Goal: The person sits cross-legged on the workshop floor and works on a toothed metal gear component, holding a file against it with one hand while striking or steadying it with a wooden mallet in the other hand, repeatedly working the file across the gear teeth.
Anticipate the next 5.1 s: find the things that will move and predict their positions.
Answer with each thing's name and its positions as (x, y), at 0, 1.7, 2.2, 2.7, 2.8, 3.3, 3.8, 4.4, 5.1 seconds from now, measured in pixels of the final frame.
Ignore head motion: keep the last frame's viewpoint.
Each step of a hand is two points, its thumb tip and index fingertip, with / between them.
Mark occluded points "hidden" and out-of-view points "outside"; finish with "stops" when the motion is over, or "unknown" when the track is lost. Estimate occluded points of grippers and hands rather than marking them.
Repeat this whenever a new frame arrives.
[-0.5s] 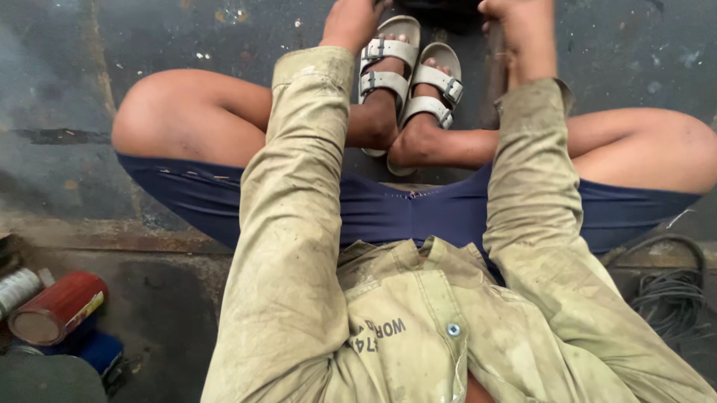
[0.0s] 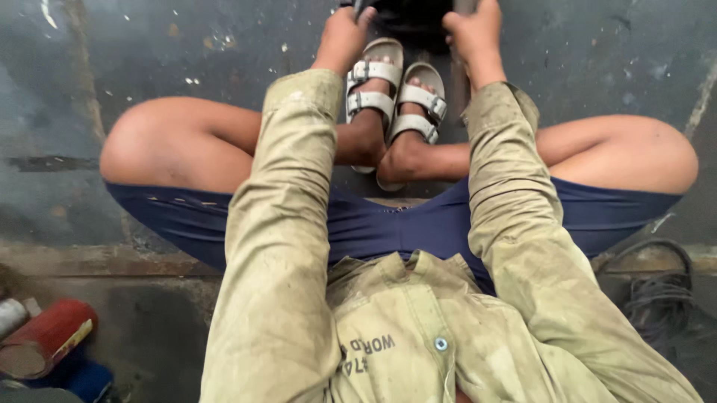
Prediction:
hammer with wooden handle: (463, 28) outside (380, 16) (377, 10) (377, 9) (417, 27) (417, 31) outside (468, 17)
thin dark metal file: (360, 9) hidden hidden outside outside outside outside outside outside
right hand: (465, 5)/outside (368, 36)/(391, 23) (371, 43)/(368, 29) (362, 42)/(363, 32) (363, 44)/(364, 34) (402, 53)/(403, 39) (421, 65)/(430, 34) (473, 19)/outside (452, 29)/(467, 14)

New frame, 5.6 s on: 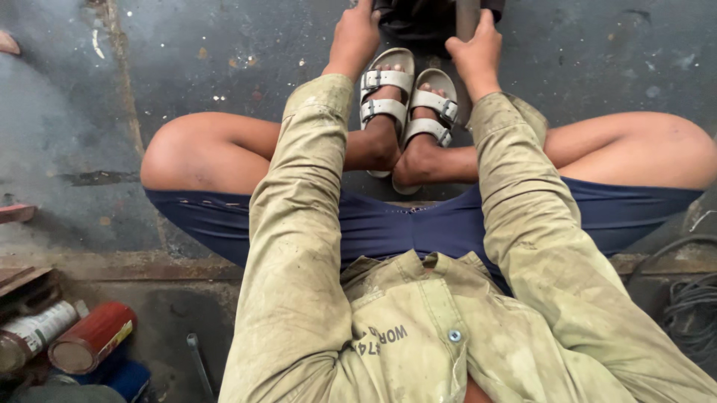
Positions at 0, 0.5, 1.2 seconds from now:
hammer with wooden handle: (467, 20) (479, 20) (496, 21)
left hand: (380, 12)/outside (388, 19)/(375, 16) (390, 15)/(386, 4)

